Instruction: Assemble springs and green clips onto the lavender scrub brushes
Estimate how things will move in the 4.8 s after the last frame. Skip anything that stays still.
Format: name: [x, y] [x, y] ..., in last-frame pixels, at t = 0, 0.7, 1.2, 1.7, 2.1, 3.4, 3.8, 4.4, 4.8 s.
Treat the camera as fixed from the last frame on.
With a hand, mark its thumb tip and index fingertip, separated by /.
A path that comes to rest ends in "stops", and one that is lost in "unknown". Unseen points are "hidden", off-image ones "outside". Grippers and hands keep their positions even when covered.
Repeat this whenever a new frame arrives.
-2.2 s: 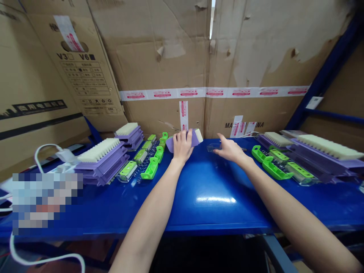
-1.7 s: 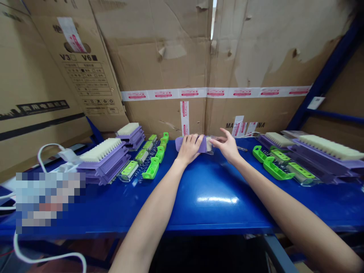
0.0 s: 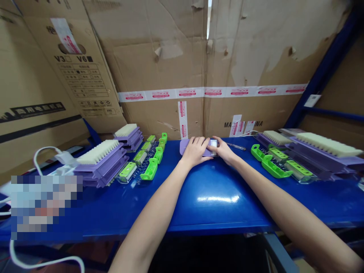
lavender scrub brush: [275, 140] [275, 140] [275, 140] [275, 140] [275, 140] [268, 136] stops
left hand: [212, 157]/[209, 139] [201, 147]/[191, 139] [200, 150]/[194, 137] [202, 152]/[197, 137] stops
right hand: [206, 145]/[211, 135] [207, 148]/[212, 135] [207, 151]/[214, 131] [202, 152]/[208, 133] [205, 152]/[207, 138] [252, 131]/[260, 125] unknown

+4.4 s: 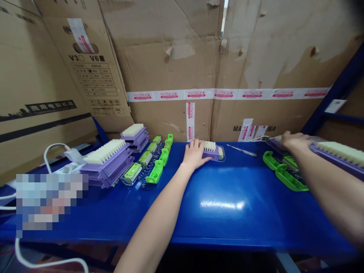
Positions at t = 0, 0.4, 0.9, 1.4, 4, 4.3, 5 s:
lavender scrub brush: [282, 143] [281, 142] [281, 144] hidden [281, 142] [282, 142] [288, 147]

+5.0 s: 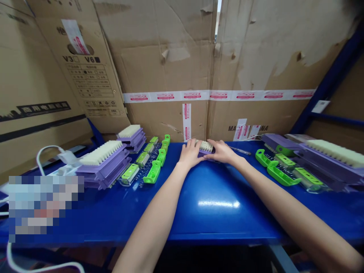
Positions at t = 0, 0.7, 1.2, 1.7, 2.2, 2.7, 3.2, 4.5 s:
lavender scrub brush with green clip: [204, 149] [210, 150] [210, 145] [270, 129] [281, 132] [283, 134] [285, 136] [290, 138]
left hand: [207, 157]/[202, 142] [195, 144]/[191, 142] [195, 153]/[192, 150] stops
right hand: [205, 157]/[207, 140] [219, 139]/[221, 133] [207, 147]/[209, 133] [257, 128]/[268, 120] [270, 129]/[284, 122] unknown

